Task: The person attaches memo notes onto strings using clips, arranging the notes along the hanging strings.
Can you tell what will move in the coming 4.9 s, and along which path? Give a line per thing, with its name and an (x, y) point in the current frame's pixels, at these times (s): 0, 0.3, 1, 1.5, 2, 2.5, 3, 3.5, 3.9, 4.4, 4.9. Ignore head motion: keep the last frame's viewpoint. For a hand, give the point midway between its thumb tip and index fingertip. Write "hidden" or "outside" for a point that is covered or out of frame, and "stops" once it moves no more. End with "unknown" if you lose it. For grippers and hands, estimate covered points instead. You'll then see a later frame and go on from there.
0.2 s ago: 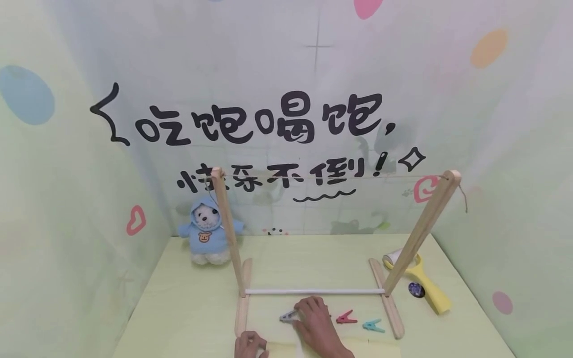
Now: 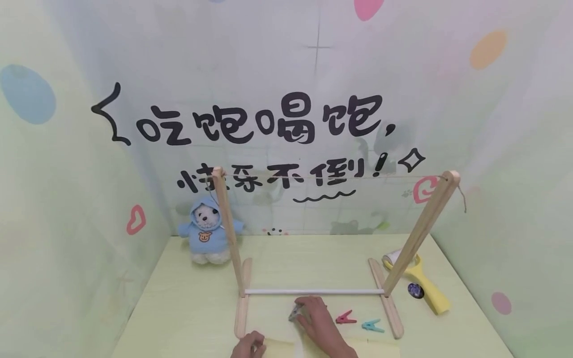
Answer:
gray clip: (295, 312) (308, 290) (320, 204) (298, 162) (284, 168) (275, 171) (273, 176) stops
yellow memo note: (278, 349) (276, 325) (285, 224) (281, 200) (278, 195) (275, 192) stops
left hand: (268, 348) (264, 318) (268, 215) (263, 190) (261, 185) (259, 183) (258, 186) (260, 191) (265, 195) (284, 272) (310, 339)
right hand: (297, 312) (308, 292) (326, 205) (300, 158) (282, 164) (273, 167) (278, 168) (343, 196) (374, 259) (390, 289) (372, 292)

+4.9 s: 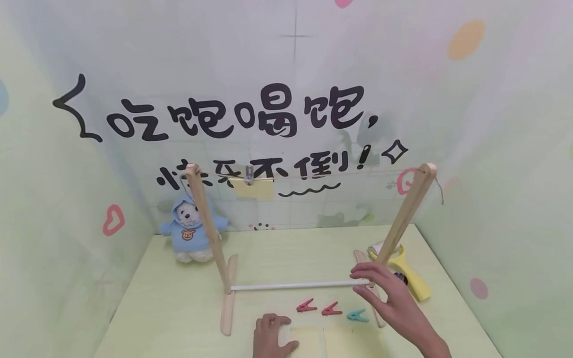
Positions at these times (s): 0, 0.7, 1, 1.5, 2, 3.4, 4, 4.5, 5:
red clip: (306, 306) (306, 306) (306, 306) (306, 305) (315, 297) (334, 185) (314, 169) (302, 172) (298, 173)
yellow memo note: (308, 342) (308, 342) (308, 342) (304, 342) (302, 341) (305, 212) (303, 197) stops
left hand: (296, 333) (297, 343) (297, 341) (290, 341) (289, 338) (289, 208) (287, 196) stops
right hand: (354, 286) (312, 304) (313, 310) (314, 310) (319, 298) (342, 182) (318, 162) (305, 165) (300, 168)

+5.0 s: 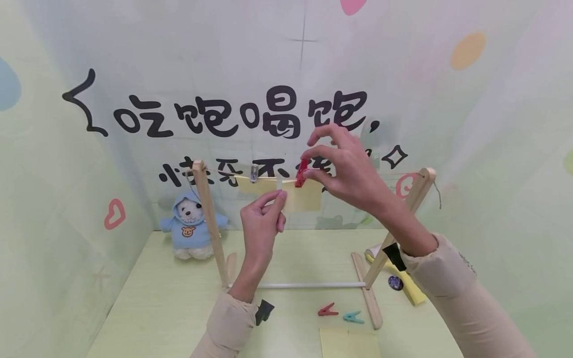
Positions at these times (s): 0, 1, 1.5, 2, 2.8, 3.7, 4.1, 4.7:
red clip: (328, 311) (328, 311) (328, 311) (328, 311) (328, 311) (332, 307) (336, 302) (353, 272)
yellow memo note: (337, 344) (337, 344) (337, 344) (337, 344) (337, 344) (335, 338) (333, 337) (332, 301)
left hand: (288, 193) (290, 200) (302, 245) (322, 327) (326, 342) (322, 338) (321, 335) (320, 301)
right hand: (304, 168) (329, 183) (371, 249) (377, 280) (337, 312) (337, 312) (338, 302) (356, 274)

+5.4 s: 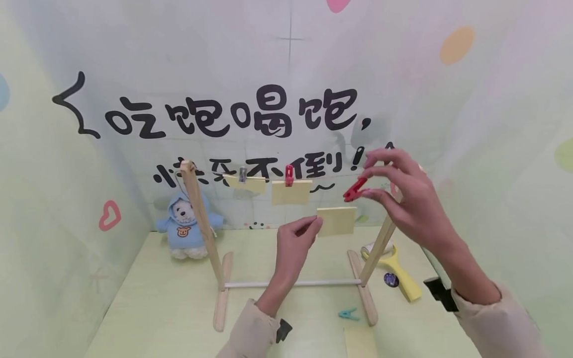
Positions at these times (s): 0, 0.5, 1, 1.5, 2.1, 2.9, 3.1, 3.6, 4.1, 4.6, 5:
red clip: (355, 189) (345, 166) (339, 169) (335, 173) stops
yellow memo note: (337, 221) (338, 201) (336, 196) (334, 196) (335, 195) (334, 189) stops
left hand: (325, 222) (327, 200) (324, 195) (322, 193) (322, 192) (325, 202) (325, 206) (338, 290) (346, 327) (349, 336) (349, 341)
right hand: (361, 187) (349, 162) (343, 166) (338, 170) (347, 169) (395, 255) (393, 270) (385, 291) (381, 292) (368, 300) (362, 308)

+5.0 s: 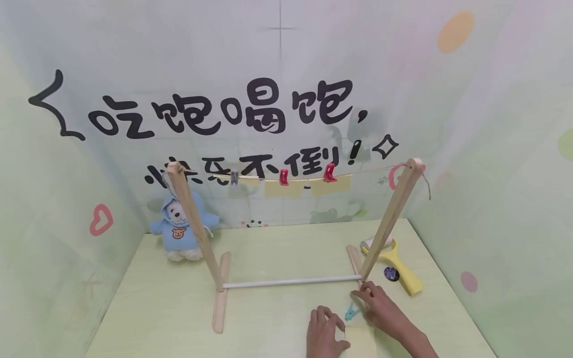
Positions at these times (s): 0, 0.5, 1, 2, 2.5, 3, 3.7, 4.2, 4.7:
teal clip: (352, 312) (352, 311) (352, 311) (386, 259) (406, 184) (402, 162) (386, 166) stops
yellow memo note: (361, 340) (359, 340) (358, 339) (356, 293) (371, 212) (375, 198) (374, 189) stops
left hand: (350, 340) (349, 341) (348, 339) (346, 292) (356, 216) (360, 200) (362, 194) stops
right hand: (363, 306) (360, 309) (357, 310) (394, 256) (411, 180) (408, 157) (392, 160) (386, 165) (391, 160)

